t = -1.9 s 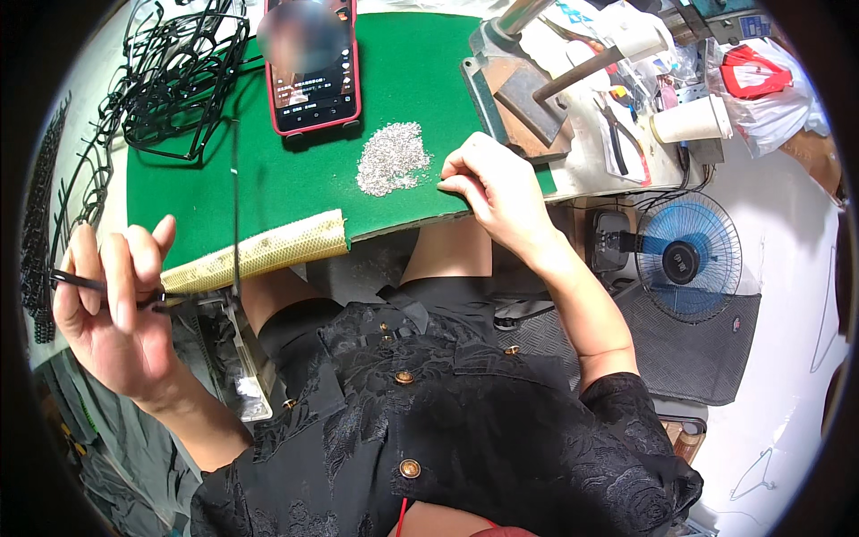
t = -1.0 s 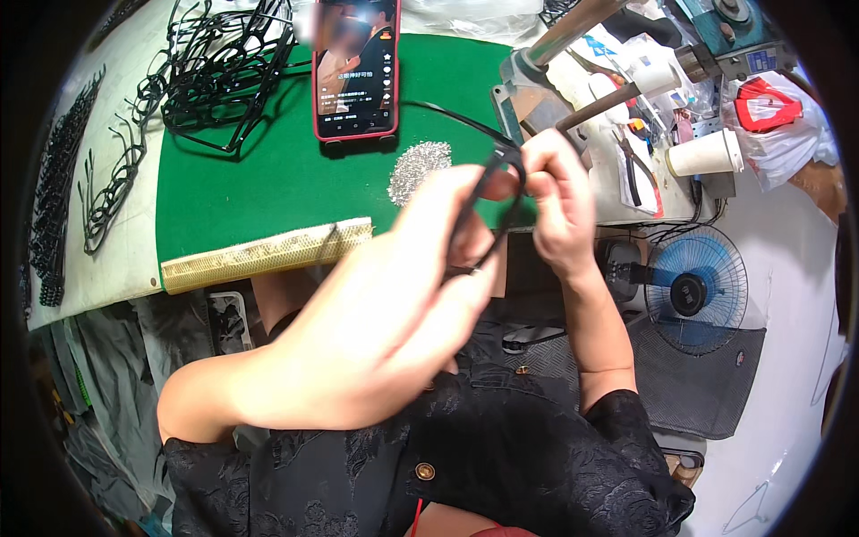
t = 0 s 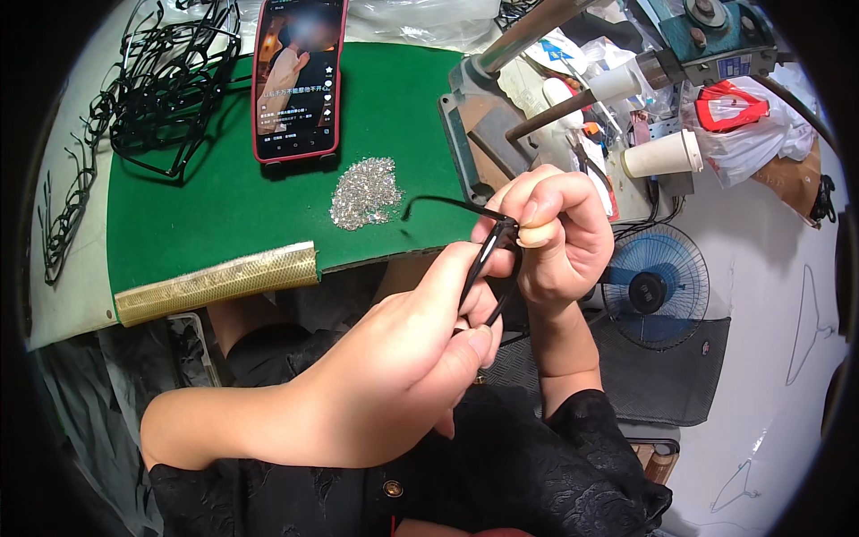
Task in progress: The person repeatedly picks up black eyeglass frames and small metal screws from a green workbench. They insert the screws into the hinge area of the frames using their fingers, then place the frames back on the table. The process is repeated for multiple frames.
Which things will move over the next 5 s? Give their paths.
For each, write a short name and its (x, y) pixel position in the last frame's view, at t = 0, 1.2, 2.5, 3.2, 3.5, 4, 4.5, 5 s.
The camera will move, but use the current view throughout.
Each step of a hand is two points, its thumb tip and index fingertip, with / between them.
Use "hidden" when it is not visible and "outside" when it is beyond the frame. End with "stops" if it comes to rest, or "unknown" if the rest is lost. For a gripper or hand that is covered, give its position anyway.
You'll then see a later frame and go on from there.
black eyeglass frame: (483, 282) (472, 292) (450, 284) stops
left hand: (488, 335)/(502, 267) (489, 333)/(507, 269) (484, 303)/(492, 237) (482, 304)/(493, 238) (479, 300)/(490, 235) stops
right hand: (529, 216)/(523, 213) (517, 208)/(522, 205) (509, 317)/(501, 175) (506, 307)/(501, 170) (496, 298)/(500, 171) (512, 290)/(512, 168) (475, 317)/(484, 187) (470, 309)/(497, 180)

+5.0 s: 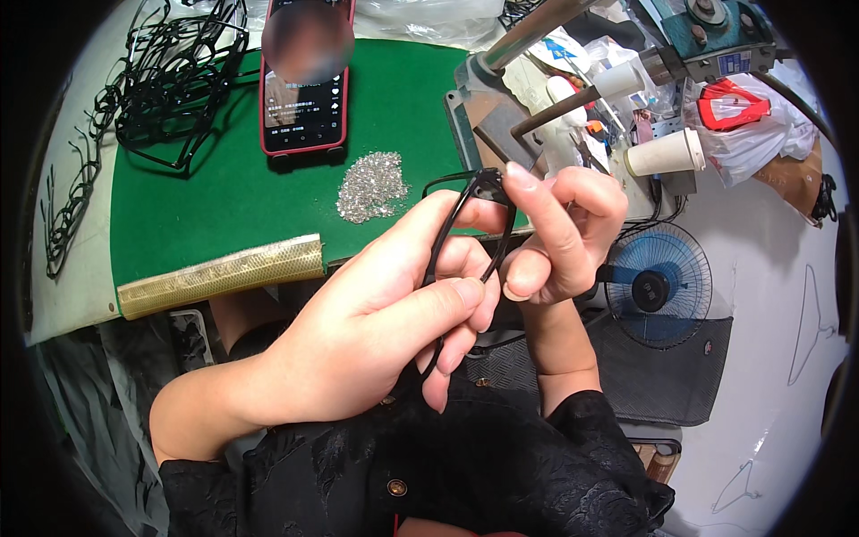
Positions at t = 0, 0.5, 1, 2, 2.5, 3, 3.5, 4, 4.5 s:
black eyeglass frame: (459, 268) (504, 225) (596, 112) (622, 139) (629, 145) (629, 123) (616, 130) (528, 131) (58, 148)
hand press lever: (792, 97) (792, 97) (792, 97) (792, 97) (786, 116) (779, 136) (799, 144) hidden hidden
left hand: (491, 281)/(500, 221) (537, 230)/(536, 191) (619, 89)/(600, 63) (647, 105)/(639, 103) (649, 114)/(642, 113) (648, 121)/(635, 115) (641, 101)/(628, 92) (515, 171)/(521, 152) unknown
right hand: (478, 297)/(505, 171) (561, 236)/(559, 155) (608, 212)/(597, 183) (736, 179)/(734, 159) unknown

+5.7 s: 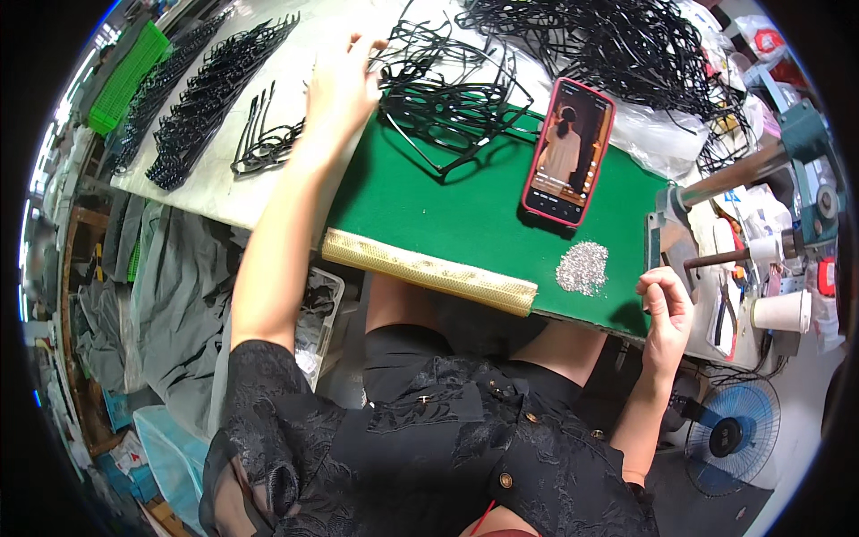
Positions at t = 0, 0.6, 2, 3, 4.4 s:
black eyeglass frame: hidden (380, 1) (494, 232) (521, 245) (639, 364)
left hand: (378, 80)/(381, 56) outside (514, 251)/(524, 189) (538, 257)/(552, 194) (636, 395)/(657, 350)
right hand: (648, 286)/(644, 284) (638, 299)/(634, 288) (611, 303)/(613, 300) (610, 305)/(616, 304) (685, 334)/(677, 331)

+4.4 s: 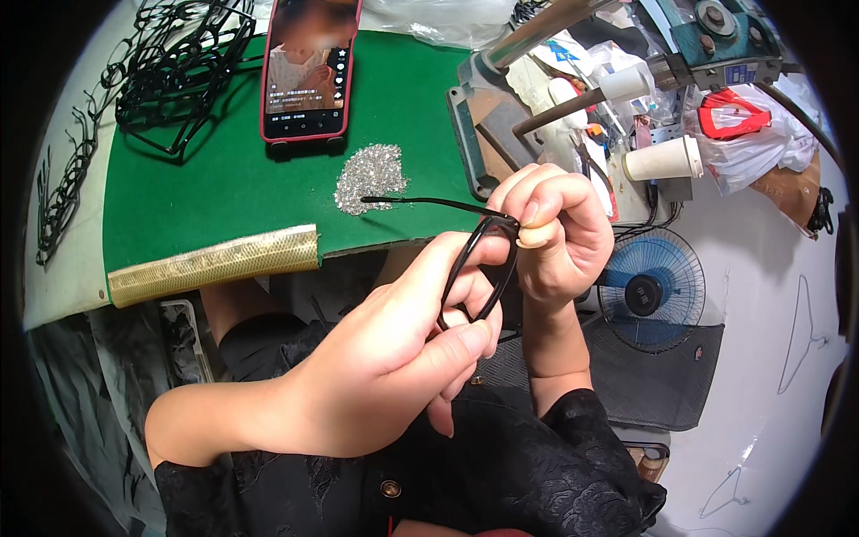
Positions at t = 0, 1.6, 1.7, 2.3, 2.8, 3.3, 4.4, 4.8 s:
black eyeglass frame: (475, 282) (462, 272) (463, 271) (469, 266) (466, 269) (468, 264) (355, 234) (391, 237)
right hand: (531, 219)/(520, 216) (512, 212)/(514, 202) (511, 210)/(515, 203) (520, 206)/(524, 195) (501, 211)/(515, 207) (515, 204)/(527, 202) (428, 197)/(439, 197) (425, 202)/(438, 198)

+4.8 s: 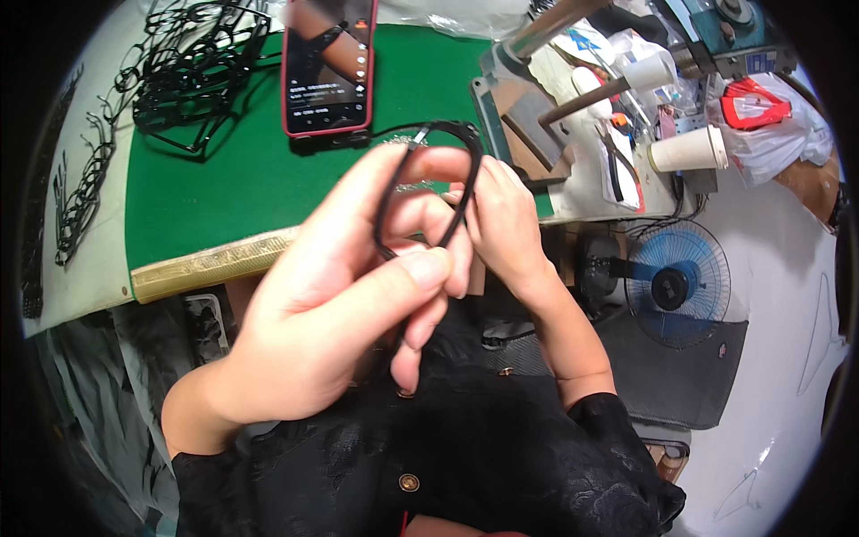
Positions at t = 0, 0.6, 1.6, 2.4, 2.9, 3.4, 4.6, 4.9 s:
black eyeglass frame: (419, 228) (507, 261) (554, 213) (645, 124) (661, 139) (654, 122) (494, 122) (239, 129)
left hand: (446, 247)/(455, 154) (521, 298)/(531, 215) (592, 215)/(583, 168) (668, 90)/(656, 76) (678, 100)/(670, 91) (676, 107)/(660, 95) (463, 160)/(481, 137) (288, 178)/(293, 59)
right hand: (451, 193)/(464, 189) (543, 202)/(564, 192) (610, 169)/(618, 156) (636, 165)/(638, 165) unknown

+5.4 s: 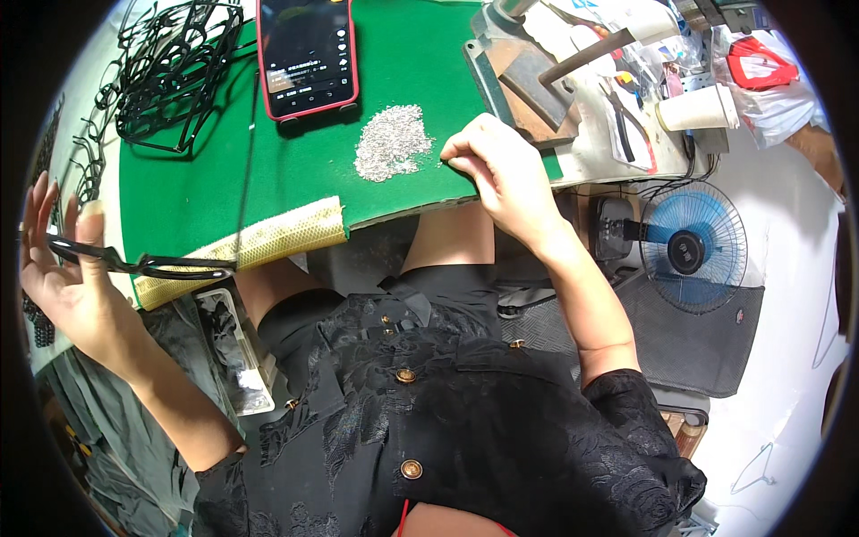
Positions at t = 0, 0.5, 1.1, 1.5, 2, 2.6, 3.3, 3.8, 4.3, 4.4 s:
black eyeglass frame: (127, 262) (133, 265) (155, 225) (177, 219) (536, 231) (537, 220) (534, 222) stops
left hand: (88, 206)/(57, 181) (86, 257)/(121, 233) (177, 210)/(156, 125) (195, 198)/(204, 97) (540, 292)/(545, 183) (535, 279)/(542, 193) (539, 290)/(551, 203) (538, 285)/(545, 206) (537, 283)/(542, 197) (536, 280)/(540, 195)
right hand: (459, 162)/(457, 156) (462, 166)/(464, 158) (447, 171)/(455, 160) (455, 162)/(463, 158) (586, 138)/(582, 133) (575, 140)/(580, 141) (578, 148)/(573, 150) (568, 154)/(568, 146) (557, 150)/(569, 139) (552, 145)/(565, 135)

